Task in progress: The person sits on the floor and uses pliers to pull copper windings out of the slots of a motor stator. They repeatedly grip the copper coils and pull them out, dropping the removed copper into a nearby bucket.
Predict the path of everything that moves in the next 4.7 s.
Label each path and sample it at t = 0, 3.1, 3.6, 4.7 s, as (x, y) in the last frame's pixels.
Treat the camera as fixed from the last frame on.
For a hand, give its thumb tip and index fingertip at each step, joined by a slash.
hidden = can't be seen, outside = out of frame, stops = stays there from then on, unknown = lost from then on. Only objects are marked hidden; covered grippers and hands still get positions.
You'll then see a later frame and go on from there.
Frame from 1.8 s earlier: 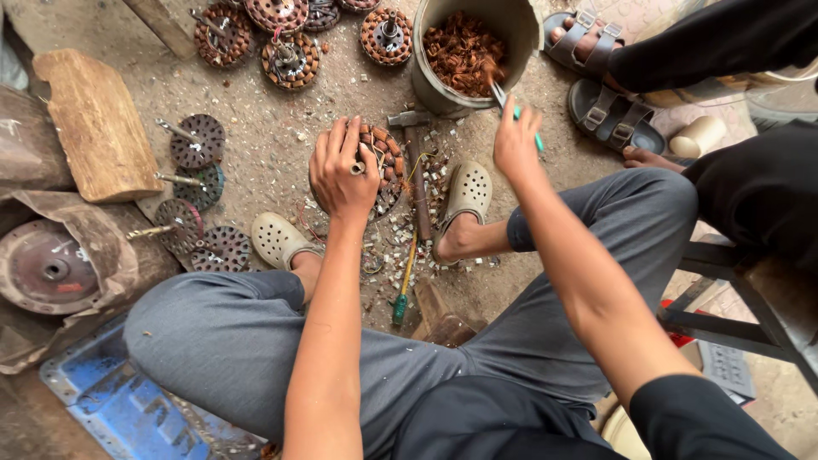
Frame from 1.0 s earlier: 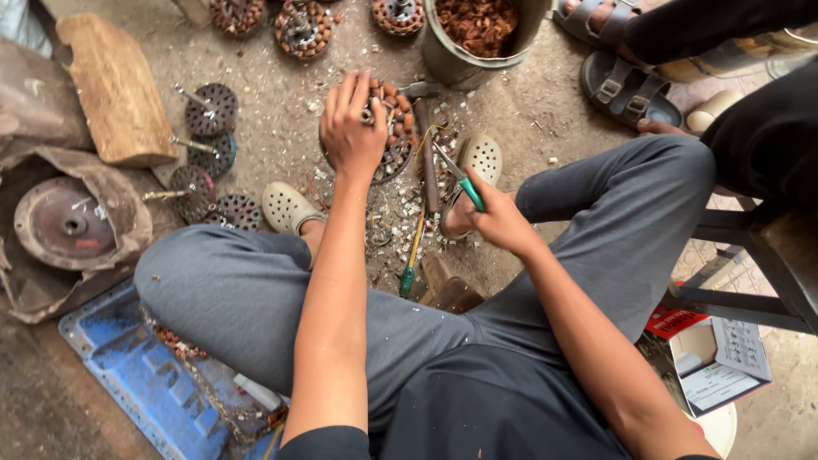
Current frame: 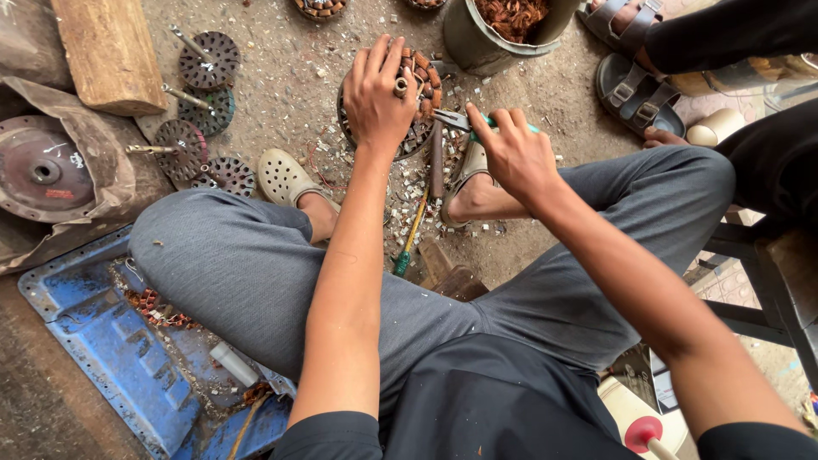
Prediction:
green-handled pliers: (476, 125) hidden (563, 43) (507, 65)
motor stator with copper windings: (403, 87) (400, 102) (400, 102) (432, 79)
left hand: (403, 72)/(396, 40) (369, 125)/(349, 105) (381, 131)/(357, 94) (403, 96)/(382, 60)

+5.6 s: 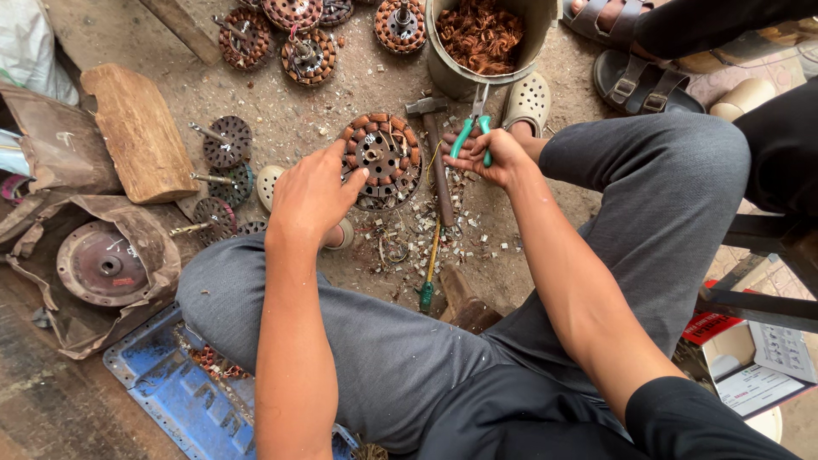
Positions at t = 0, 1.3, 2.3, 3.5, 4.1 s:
green-handled pliers: (477, 121) (481, 201) (466, 230) (457, 210) (469, 226)
motor stator with copper windings: (380, 152) (377, 150) (386, 152) (382, 154) (386, 169)
left hand: (364, 173)/(342, 148) (362, 172)/(344, 145) (364, 168)/(342, 147) (392, 157)/(373, 160) (386, 170)/(378, 160)
right hand: (473, 152)/(459, 130) (451, 229)/(481, 178) (434, 240)/(458, 218) (443, 244)/(444, 239) (478, 263)/(460, 240)

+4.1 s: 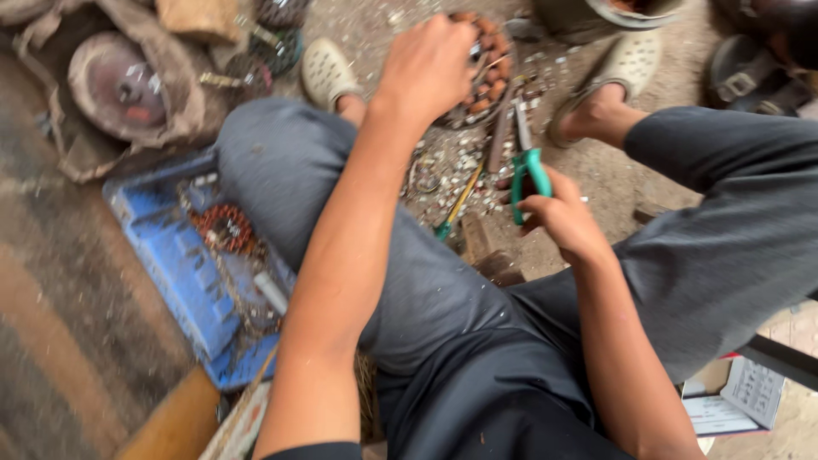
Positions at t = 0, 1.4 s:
green-handled pliers: (528, 162) (501, 174)
left hand: (464, 68)/(459, 51) (422, 107)/(440, 13)

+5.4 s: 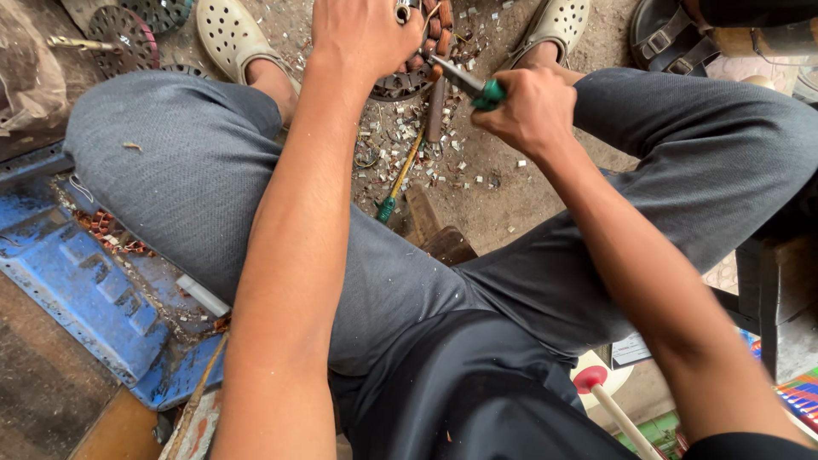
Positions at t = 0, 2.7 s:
green-handled pliers: (478, 88) (459, 116)
motor stator with copper windings: (404, 26) (389, 42)
left hand: (414, 13)/outside (391, 11)/(373, 25)
right hand: (486, 111)/(497, 106) (451, 144)/(453, 148)

